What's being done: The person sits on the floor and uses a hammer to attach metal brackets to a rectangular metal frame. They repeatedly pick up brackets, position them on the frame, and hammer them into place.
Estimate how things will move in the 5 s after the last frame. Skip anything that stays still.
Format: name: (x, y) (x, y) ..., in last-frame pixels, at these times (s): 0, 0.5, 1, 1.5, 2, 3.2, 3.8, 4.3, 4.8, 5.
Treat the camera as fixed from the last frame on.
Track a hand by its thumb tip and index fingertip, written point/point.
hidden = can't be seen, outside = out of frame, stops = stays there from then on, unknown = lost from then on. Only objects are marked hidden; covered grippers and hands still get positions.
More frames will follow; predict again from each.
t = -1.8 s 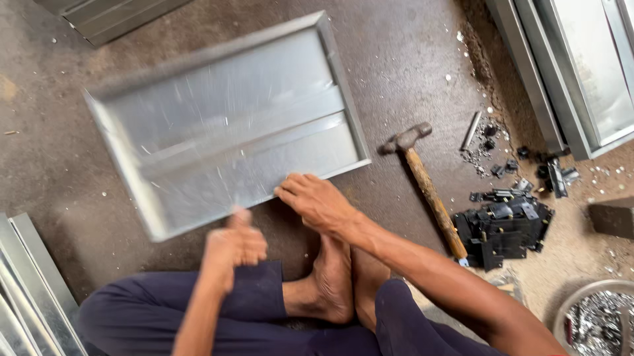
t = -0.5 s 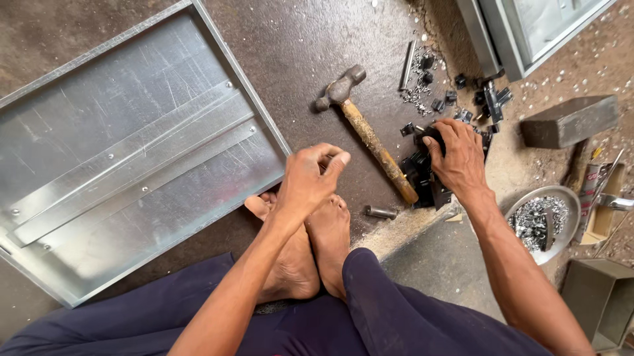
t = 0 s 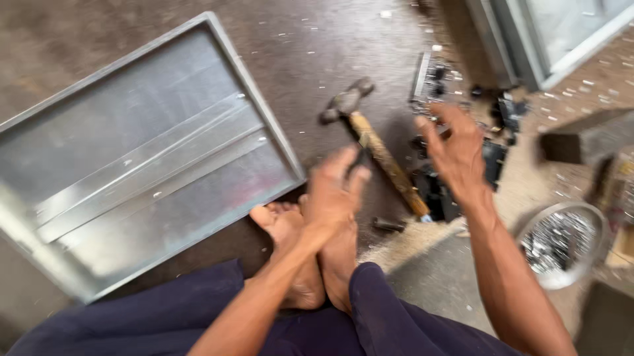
rectangular galvanized metal frame: (134, 160) (134, 160) (134, 160) (134, 160) (143, 155) (148, 141) stops
wooden-handled ball-peen hammer: (378, 152) (378, 152) (378, 152) (378, 152) (378, 152) (305, 84) (466, 75) (476, 109) (384, 106) (360, 115)
black bracket with brass pin: (359, 158) (202, 84) (214, 61) (213, 65) (214, 58) (227, 66) (212, 46) stops
thin steel punch rod: (421, 75) (421, 75) (421, 75) (421, 75) (421, 75) (421, 75) (421, 75) (415, 74) (295, 34) (238, 15)
left hand: (368, 165)/(360, 142) (206, 97)/(190, 68) (220, 69)/(215, 58) (217, 76)/(209, 69) (220, 70)/(208, 62) (224, 73)/(220, 76) (298, 74)/(302, 63) (406, 63)/(386, 62) (236, 6)/(233, 18) (225, 23)/(220, 13)
right hand: (420, 120)/(432, 107) (438, 105)/(441, 108) (402, 84)/(409, 84) (246, 34)/(234, 18) (235, 63)/(244, 59) (308, 116)/(319, 121) (439, 126)/(433, 141) (453, 151)/(444, 169) (385, 144)/(388, 165) (366, 145)/(372, 167)

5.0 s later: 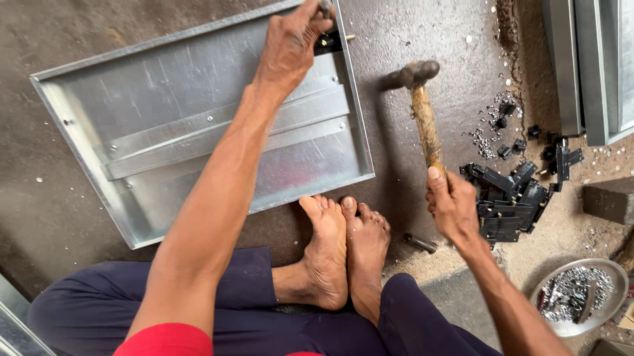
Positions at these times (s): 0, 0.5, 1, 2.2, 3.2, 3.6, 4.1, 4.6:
rectangular galvanized metal frame: (213, 124) (213, 124) (213, 124) (213, 124) (213, 124) (213, 124) (211, 118) (56, 86)
wooden-handled ball-peen hammer: (429, 138) (398, 85) (472, 133) (571, 91) (455, 209) (448, 194) (448, 194) hidden
black bracket with brass pin: (325, 43) (325, 43) (325, 43) (325, 43) (325, 34) (323, 31) (304, 19) (304, 19)
thin steel punch rod: (325, 10) (323, 13) hidden hidden (483, 158) stops
short thick steel punch: (420, 243) (420, 243) (420, 243) (339, 21) (399, 102) (435, 50) (438, 121) (438, 121)
left hand: (330, 21)/(327, 9) (323, 23)/(330, 3) (379, 140)/(392, 132) (319, 28)/(328, 3) (331, 43)/(320, 29) (319, 44)/(307, 37) (290, 204)/(277, 191) (199, 94)/(159, 113)
right hand: (434, 172)/(430, 193) (415, 119)/(430, 146) (476, 176)/(471, 197) (516, 113)/(488, 144) (471, 235)/(486, 232) (419, 31)/(426, 27) (437, 179)/(437, 170) (318, 61)/(314, 30)

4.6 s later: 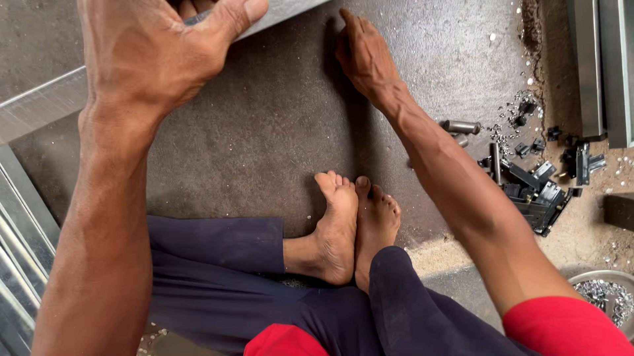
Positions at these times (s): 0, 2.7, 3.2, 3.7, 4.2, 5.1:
rectangular galvanized metal frame: (149, 25) (248, 86) (248, 86) (241, 95) outside (203, 65)
wooden-handled ball-peen hammer: hidden (518, 37) (448, 118) (444, 107) (454, 138) (454, 138)
right hand: (345, 50)/(345, 23) (463, 99)/(443, 107) (449, 153)/(451, 172) (458, 146)/(467, 141) (406, 81)/(425, 62) (518, 189)/(525, 163)

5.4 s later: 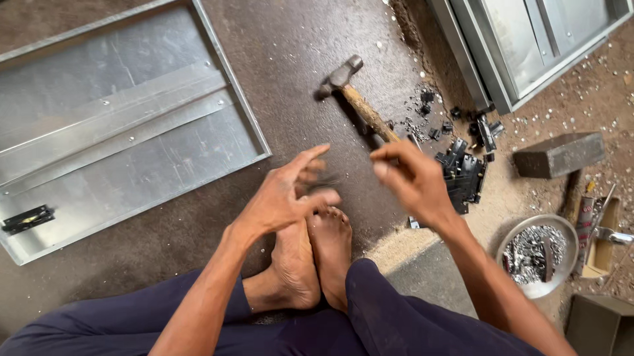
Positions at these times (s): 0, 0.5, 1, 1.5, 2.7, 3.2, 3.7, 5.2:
wooden-handled ball-peen hammer: (376, 123) (376, 123) (376, 123) (376, 123) (369, 121) (304, 147) (310, 141) (349, 138)
black bracket with brass pin: hidden (282, 164) (222, 148) (230, 132) (251, 118) stops
thin steel punch rod: (414, 143) (414, 143) (414, 143) (414, 143) (414, 143) (414, 143) (414, 143) (252, 102)
left hand: (333, 200)/(326, 150) (284, 179)/(289, 154) (221, 155)/(215, 136) (231, 130)/(233, 127) (258, 126)/(246, 119) (256, 122)/(247, 127) (255, 124)/(244, 126) (260, 106)/(260, 92)
right hand: (386, 165)/(381, 156) (366, 181)/(363, 172) (414, 97)/(416, 99) (274, 115)/(265, 109) (381, 147)/(396, 137) (323, 177)/(334, 190) (326, 172)/(336, 185) (374, 177)/(378, 199)

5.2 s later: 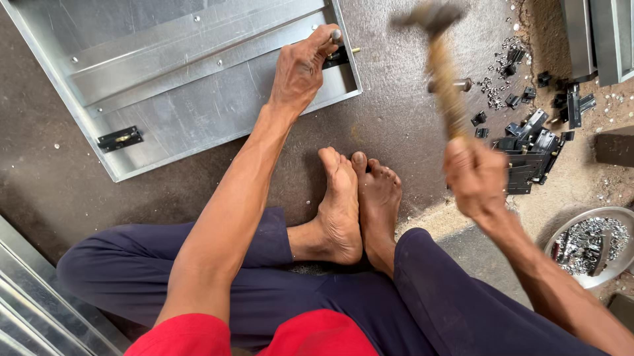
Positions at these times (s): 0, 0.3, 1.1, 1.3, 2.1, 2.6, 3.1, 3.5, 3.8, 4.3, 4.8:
rectangular galvanized metal frame: (198, 51) (198, 51) (198, 51) (198, 51) (198, 51) (198, 51) (198, 51) (198, 51) (187, 35) (215, 56) (216, 56)
wooden-handled ball-peen hammer: (448, 94) (399, 91) (453, 166) (432, 156) (458, 90) (449, 162) (497, 170) (497, 170) (497, 170) (458, 155) (427, 111)
black bracket with brass pin: (335, 56) (335, 56) (335, 56) (335, 56) (335, 56) (350, 60) (365, 63) (346, 28) stops
thin steel punch rod: (335, 38) (331, 40) (476, 183) stops
short thick steel punch: (451, 86) (451, 86) (355, 15) (332, 34) (337, 46) (355, 75) (414, 152) stops
left hand: (336, 44)/(341, 27) (330, 44)/(335, 28) (372, 47)/(371, 23) (336, 42)/(342, 17) (334, 57)/(341, 34) (347, 71)/(352, 61) (369, 120)/(345, 63) (346, 129)/(326, 85) (347, 73)/(319, 70) (330, 101)/(320, 90) (326, 101)/(322, 91)
right hand: (458, 143)/(451, 168) (425, 137)/(431, 144) (459, 199)/(457, 215) (442, 187)/(442, 205) (444, 155)/(441, 151) (449, 190)/(459, 200) (517, 89)/(522, 76) (515, 109)/(513, 109) (371, 84)/(371, 70) (447, 165)/(475, 145) (432, 156)/(436, 164)

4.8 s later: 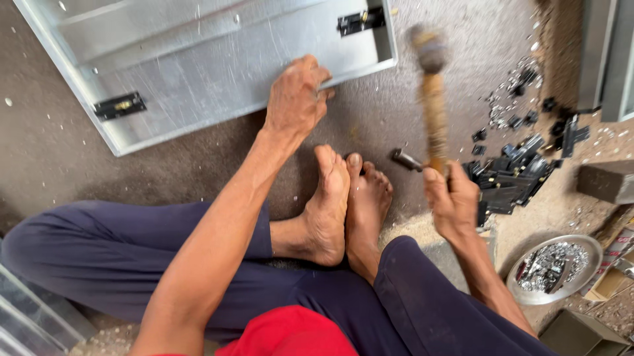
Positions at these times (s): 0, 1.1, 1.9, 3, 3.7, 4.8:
wooden-handled ball-peen hammer: (435, 124) (411, 106) (463, 90) (596, 130) (478, 122) (459, 79)
thin steel punch rod: (464, 202) (464, 202) hidden hidden outside outside
left hand: (330, 93)/(328, 81) (335, 96)/(331, 83) (348, 23)/(333, 14) (449, 196)/(443, 196) (373, 10)/(376, 2) (350, 24)/outside
right hand: (429, 170)/(431, 178) (410, 148)/(410, 165) (443, 158)/(429, 166) (556, 188)/(525, 194) (469, 173)/(450, 193) (451, 150)/(434, 170)

